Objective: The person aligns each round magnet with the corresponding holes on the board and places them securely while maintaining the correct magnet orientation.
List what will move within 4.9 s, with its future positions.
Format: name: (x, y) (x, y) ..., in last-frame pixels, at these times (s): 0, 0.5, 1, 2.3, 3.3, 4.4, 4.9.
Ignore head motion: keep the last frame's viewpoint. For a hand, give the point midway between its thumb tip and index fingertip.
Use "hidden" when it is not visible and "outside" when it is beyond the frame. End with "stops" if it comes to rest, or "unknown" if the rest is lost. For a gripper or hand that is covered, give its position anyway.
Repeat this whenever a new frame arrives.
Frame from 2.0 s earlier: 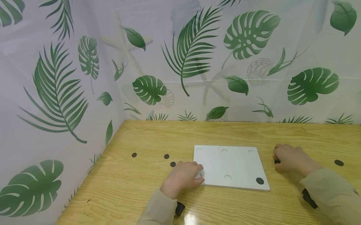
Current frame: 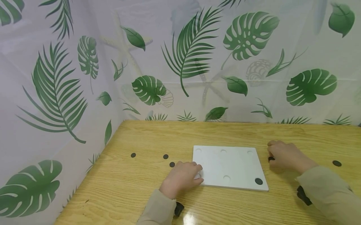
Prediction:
round black magnet: (271, 159) (268, 157) (264, 156) (258, 153) (253, 152) stops
right hand: (270, 156) (268, 155) (264, 155) (256, 152) (253, 150) stops

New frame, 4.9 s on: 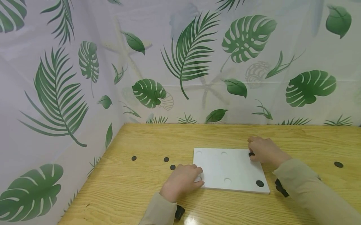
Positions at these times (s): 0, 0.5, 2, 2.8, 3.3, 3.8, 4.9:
right hand: (251, 152) (251, 152) (254, 153) (259, 154) (262, 155) (264, 154) (270, 155)

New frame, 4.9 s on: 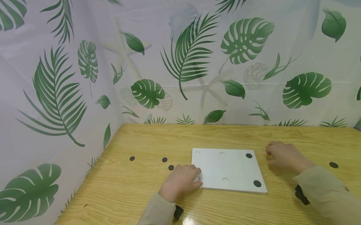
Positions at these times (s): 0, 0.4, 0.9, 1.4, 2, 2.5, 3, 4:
right hand: (267, 155) (269, 155) (270, 155) (273, 156) (277, 156) (281, 155) (285, 155) (295, 157)

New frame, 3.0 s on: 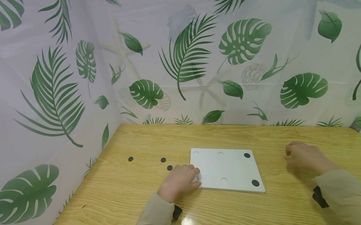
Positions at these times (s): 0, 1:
right hand: (283, 155) (292, 157)

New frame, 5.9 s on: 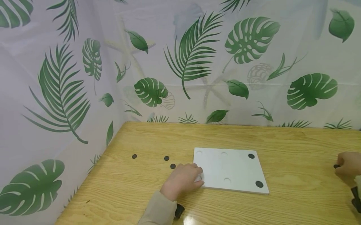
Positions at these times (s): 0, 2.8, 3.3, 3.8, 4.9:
round black magnet: hidden (327, 172) (317, 170) (308, 169) (278, 165)

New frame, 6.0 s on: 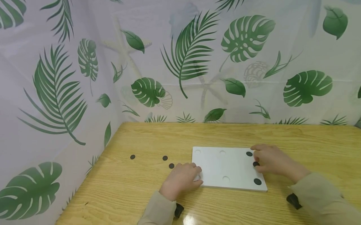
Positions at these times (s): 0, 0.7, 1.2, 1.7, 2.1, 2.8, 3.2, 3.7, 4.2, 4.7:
round black magnet: (256, 164) (246, 168) (238, 172) (230, 174) (226, 176) (226, 178) stops
right hand: (257, 161) (248, 165) (241, 167) (234, 171) (230, 172) (229, 173) (231, 174) (230, 169) (234, 167) (240, 168)

